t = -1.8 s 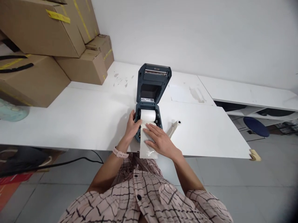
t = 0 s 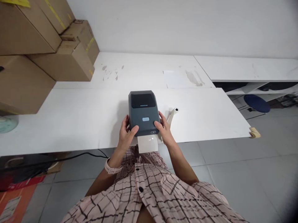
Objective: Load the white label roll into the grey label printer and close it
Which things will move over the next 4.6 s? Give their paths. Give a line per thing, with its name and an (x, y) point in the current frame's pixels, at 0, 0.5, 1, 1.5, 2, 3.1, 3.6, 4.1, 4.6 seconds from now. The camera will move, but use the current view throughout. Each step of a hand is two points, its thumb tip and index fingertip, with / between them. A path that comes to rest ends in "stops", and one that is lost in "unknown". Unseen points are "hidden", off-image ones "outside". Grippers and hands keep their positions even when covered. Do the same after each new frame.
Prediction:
grey label printer: (143, 113) (143, 114) (142, 113) (144, 115) (144, 114) (143, 105) stops
thick white label roll: (148, 143) (148, 146) (146, 147) (146, 147) (146, 147) (140, 111) (168, 94) (165, 100) (165, 100)
thin white paper roll: (173, 115) (173, 115) (173, 115) (173, 115) (173, 115) (173, 115) (173, 115) (173, 115) (143, 109)
left hand: (137, 127)/(128, 117) (146, 143)/(139, 151) (135, 131)/(128, 120) (131, 133)/(127, 120) (127, 132)/(127, 120) (130, 114)/(129, 107) stops
right hand: (154, 121)/(158, 111) (155, 121)/(159, 111) (145, 127)/(141, 119) (156, 132)/(159, 118) (157, 131)/(160, 118) (139, 116)/(131, 97) (164, 97)/(168, 76) (175, 113)/(174, 102) (144, 112)/(137, 105)

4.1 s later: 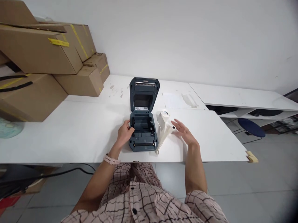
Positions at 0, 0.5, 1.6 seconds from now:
thin white paper roll: (169, 131) (143, 124) (142, 132)
right hand: (172, 130)/(172, 120) (144, 126)/(139, 119) (147, 148)/(139, 144)

